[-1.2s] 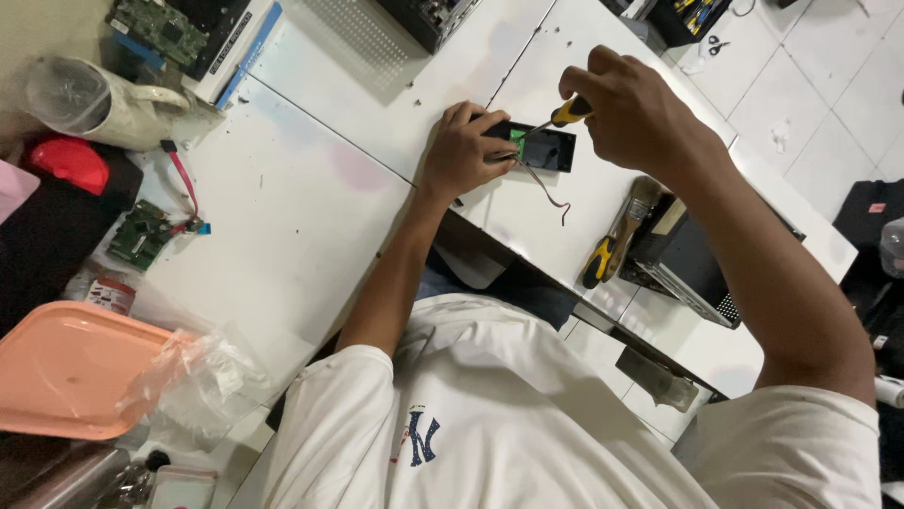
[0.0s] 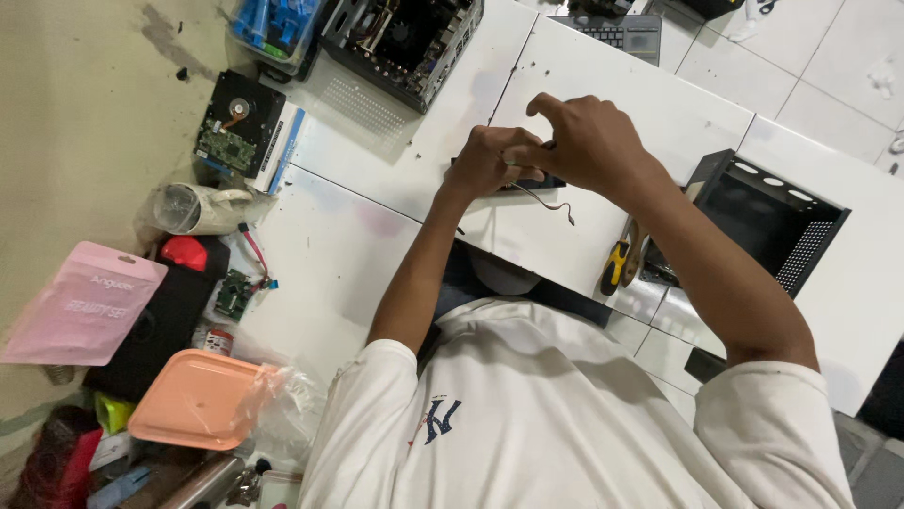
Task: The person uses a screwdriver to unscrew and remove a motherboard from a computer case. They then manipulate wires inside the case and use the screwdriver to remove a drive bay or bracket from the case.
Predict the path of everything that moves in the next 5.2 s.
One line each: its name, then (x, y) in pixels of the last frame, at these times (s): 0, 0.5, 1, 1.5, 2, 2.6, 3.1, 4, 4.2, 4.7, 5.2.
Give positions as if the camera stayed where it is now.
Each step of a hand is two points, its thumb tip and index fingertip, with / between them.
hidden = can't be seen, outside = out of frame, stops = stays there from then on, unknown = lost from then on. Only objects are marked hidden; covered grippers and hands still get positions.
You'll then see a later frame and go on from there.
yellow and black screwdriver: hidden hidden hidden hidden (516, 138) (527, 136) (520, 141) (522, 156) (523, 152) (557, 142) (588, 150)
left hand: (533, 162)/(536, 153) (533, 154)/(526, 152) (537, 163)/(525, 148) (539, 159)/(532, 140) (526, 155)/(491, 157) (538, 155)/(535, 133) (536, 163)/(526, 139) (530, 168)/(526, 142) (510, 165)/(518, 140) (500, 167)/(514, 147) (505, 148)/(518, 127)
right hand: (530, 157)/(534, 120) (518, 147)/(515, 133) (507, 143)/(522, 130) (524, 144)/(512, 138) (500, 151)/(509, 127) (510, 144)/(499, 95) (524, 137)/(531, 141) (541, 160)/(508, 149) (534, 146)/(521, 144) (573, 137)/(559, 125) (610, 149)/(590, 134)

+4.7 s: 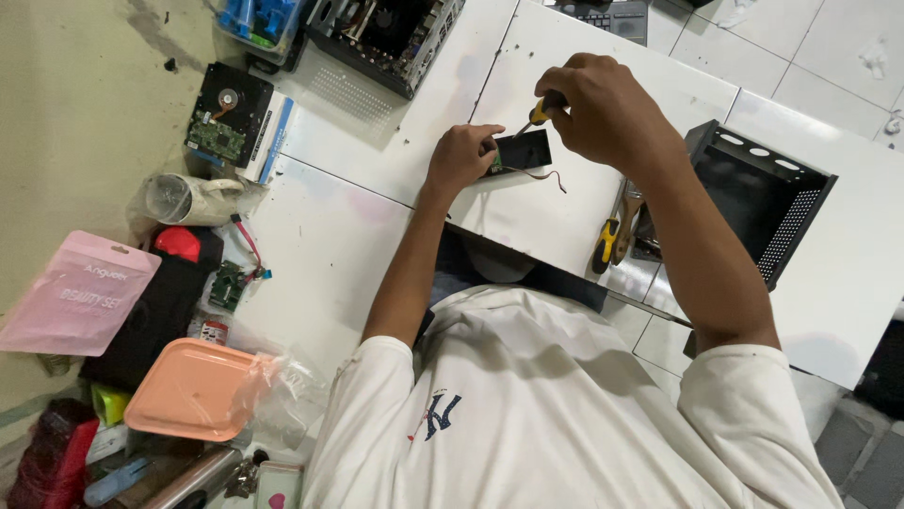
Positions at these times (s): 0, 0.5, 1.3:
yellow and black screwdriver: (540, 113) (571, 121) (521, 126)
left hand: (489, 150)/(503, 129) (493, 130)/(505, 108) (493, 154)/(506, 139)
right hand: (555, 107)/(541, 97) (592, 118)/(573, 105) (527, 123)/(524, 95)

